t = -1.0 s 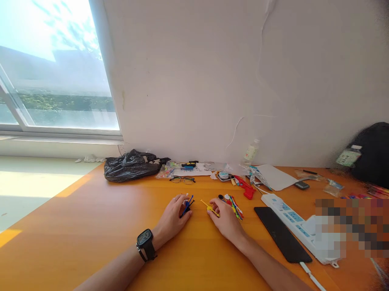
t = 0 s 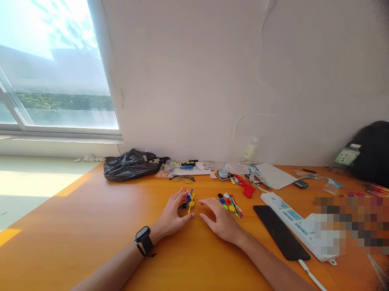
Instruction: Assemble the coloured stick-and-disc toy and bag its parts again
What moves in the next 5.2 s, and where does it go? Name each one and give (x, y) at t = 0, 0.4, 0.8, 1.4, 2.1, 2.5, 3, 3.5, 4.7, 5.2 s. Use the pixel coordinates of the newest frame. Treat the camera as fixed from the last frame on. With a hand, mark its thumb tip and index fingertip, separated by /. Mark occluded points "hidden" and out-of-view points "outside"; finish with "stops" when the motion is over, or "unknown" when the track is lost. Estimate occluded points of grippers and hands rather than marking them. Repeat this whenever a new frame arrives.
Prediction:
clear plastic bag: hidden hidden hidden hidden (225, 173) (202, 205) (200, 213) (209, 255) (189, 187) (194, 194)
yellow stick-and-disc piece: (191, 205) (191, 205) (191, 205) (191, 205) (191, 205) (191, 205) (191, 205) (191, 205) (210, 199) (218, 190)
left hand: (193, 213)/(192, 194) (191, 210)/(197, 199) (189, 208)/(189, 202) (185, 208)/(189, 201) (192, 208)/(187, 188) (186, 197)/(187, 193) (184, 192)/(183, 203) (201, 215)/(191, 225) (183, 193)/(181, 189) (187, 197)/(189, 207)
right hand: (204, 215)/(199, 203) (225, 190)/(223, 184) (237, 184)/(236, 180) (235, 181)/(236, 171) (237, 178)/(239, 174) (217, 199)/(216, 194) (212, 200)/(212, 202) (203, 212)/(205, 220) (218, 193)/(217, 194) (230, 188)/(228, 186)

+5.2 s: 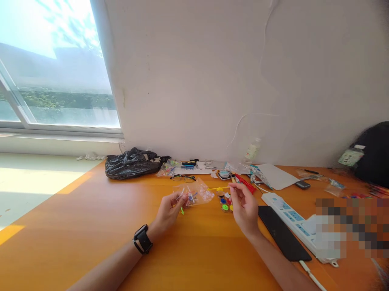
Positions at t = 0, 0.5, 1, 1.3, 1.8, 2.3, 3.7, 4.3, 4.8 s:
clear plastic bag: (194, 193) (199, 194) (192, 195) (189, 196) (197, 202) (194, 236) (194, 232) stops
yellow stick-and-disc piece: (219, 189) (213, 192) (209, 193) (202, 201) (204, 209) (206, 237) (197, 243) stops
red stick-and-disc piece: (185, 195) (185, 195) (185, 195) (185, 195) (185, 195) (185, 195) (185, 195) (185, 193) (183, 185)
left hand: (188, 196)/(190, 206) (193, 203)/(197, 200) (185, 194)/(192, 204) (185, 191)/(194, 196) (171, 188)/(196, 201) (183, 202)/(208, 226) (190, 237)/(215, 232) (190, 236)/(215, 232) (189, 229)/(215, 226)
right hand: (231, 188)/(229, 186) (224, 189)/(223, 187) (220, 192)/(219, 191) (214, 199)/(212, 198) (212, 204)/(211, 199) (215, 232)/(208, 215) (190, 196)/(191, 195) (187, 192)/(190, 192) (188, 186)/(188, 186)

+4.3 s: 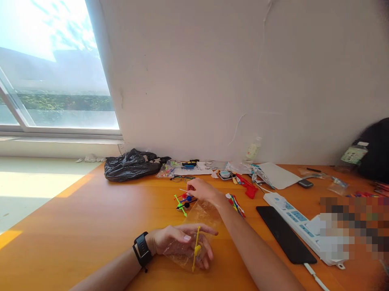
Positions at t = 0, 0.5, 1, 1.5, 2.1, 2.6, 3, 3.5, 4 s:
clear plastic bag: (194, 236) (194, 233) (189, 220) (190, 225) (185, 233) (193, 245) (194, 245) (194, 242) (194, 241)
yellow stick-and-disc piece: (198, 249) (197, 247) (194, 230) (194, 232) (191, 241) (197, 264) (199, 265) (197, 261) (198, 260)
red stick-and-disc piece: (185, 196) (182, 187) (208, 161) (198, 198) (199, 213) (202, 250) (202, 251) (202, 248) (201, 247)
white stick-and-disc piece: (187, 196) (187, 196) (187, 196) (187, 196) (187, 196) (187, 196) (188, 195) (192, 196) (193, 187)
left hand: (190, 241)/(217, 235) (189, 234)/(217, 229) (183, 212)/(209, 210) (183, 211)/(205, 202) (183, 213)/(205, 218) (195, 247)/(217, 225) (194, 252)/(217, 227) (193, 247)/(214, 223) (194, 246)/(214, 223)
right hand: (187, 194)/(190, 194) (188, 187)/(188, 187) (214, 159)/(213, 161) (202, 189)/(198, 189) (198, 208)/(198, 204) (193, 188)/(193, 189) (190, 194)/(189, 192) (201, 199)/(201, 196) (202, 190)/(203, 189)

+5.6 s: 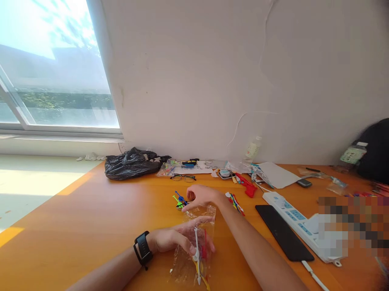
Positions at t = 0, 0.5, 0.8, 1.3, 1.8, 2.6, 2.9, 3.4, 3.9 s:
clear plastic bag: (196, 245) (196, 246) (196, 248) (196, 249) (193, 233) (192, 241) (197, 249) stops
yellow stick-and-disc piece: (201, 270) (201, 272) (202, 274) (204, 275) (198, 254) (201, 260) (207, 277) (206, 271) (206, 272)
red stick-and-disc piece: (204, 252) (204, 253) (205, 254) (207, 256) (200, 238) (200, 244) (205, 258) (205, 254) (204, 253)
white stick-and-disc piece: (197, 255) (198, 257) (198, 259) (198, 262) (193, 241) (191, 252) (199, 268) (198, 263) (198, 263)
green and blue stick-and-disc pieces: (181, 201) (181, 201) (180, 198) (185, 197) (197, 176) (191, 241) (197, 251) (196, 248) (197, 247)
black stick-and-disc piece: (185, 204) (185, 204) (185, 204) (185, 204) (185, 204) (185, 204) (185, 204) (193, 207) (188, 203)
left hand: (194, 259)/(216, 221) (194, 259)/(216, 221) (194, 263)/(218, 228) (196, 260)/(219, 236) (191, 220)/(210, 211) (193, 222)/(205, 211) (198, 241)/(212, 218) (197, 236)/(209, 216) (195, 237)/(209, 215)
right hand: (187, 213)/(189, 203) (184, 210)/(191, 206) (177, 210)/(178, 199) (180, 190)/(179, 187) (198, 164)/(199, 164) (187, 193)/(184, 197) (199, 201)/(192, 200) (199, 210)/(198, 207) (191, 208)/(187, 202)

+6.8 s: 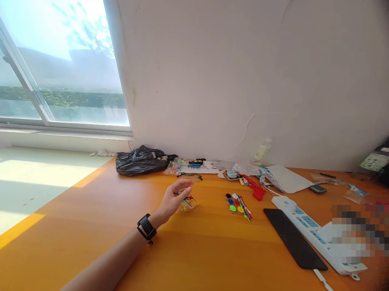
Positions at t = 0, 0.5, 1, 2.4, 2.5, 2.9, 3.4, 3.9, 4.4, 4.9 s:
clear plastic bag: (189, 202) (198, 214) (195, 208) (197, 213) (197, 214) (197, 215) (199, 212) (202, 211) (199, 212) (198, 210)
left hand: (192, 188)/(192, 184) (195, 196)/(193, 192) (192, 192)/(189, 187) (188, 190)/(190, 191) (188, 191)/(191, 192) (191, 192)/(189, 189) (191, 192)/(189, 191) (190, 195)/(193, 195) (189, 190)/(191, 193) (191, 191)/(190, 200)

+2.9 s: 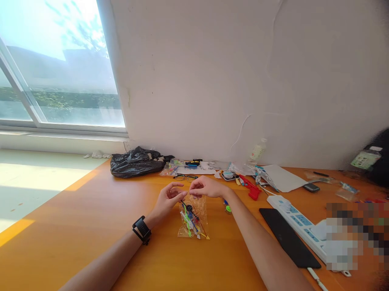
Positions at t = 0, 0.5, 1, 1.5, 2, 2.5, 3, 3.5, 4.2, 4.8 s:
clear plastic bag: (193, 217) (196, 213) (198, 213) (195, 213) (194, 211) (194, 209) (196, 207) (193, 205) (192, 212) (197, 210)
green and blue stick-and-disc pieces: (189, 221) (193, 217) (194, 216) (192, 216) (191, 214) (190, 212) (193, 210) (190, 208) (188, 213) (193, 212)
black stick-and-disc piece: (189, 209) (191, 205) (192, 205) (190, 204) (189, 201) (189, 200) (190, 197) (188, 196) (189, 201) (191, 200)
left hand: (187, 193)/(186, 190) (187, 193)/(186, 192) (186, 196)/(190, 196) (185, 191)/(187, 194) (187, 192)/(186, 202) (187, 191)/(186, 197) (184, 192)/(185, 193) (182, 190)/(184, 192) (187, 193)/(189, 191) (187, 193)/(187, 197)
right hand: (191, 193)/(192, 196) (199, 189)/(199, 192) (191, 185)/(190, 188) (186, 191)/(190, 195) (194, 191)/(195, 194) (196, 191)/(193, 189) (196, 185)/(192, 186) (195, 186)/(192, 186) (187, 194)/(189, 197) (196, 189)/(199, 194)

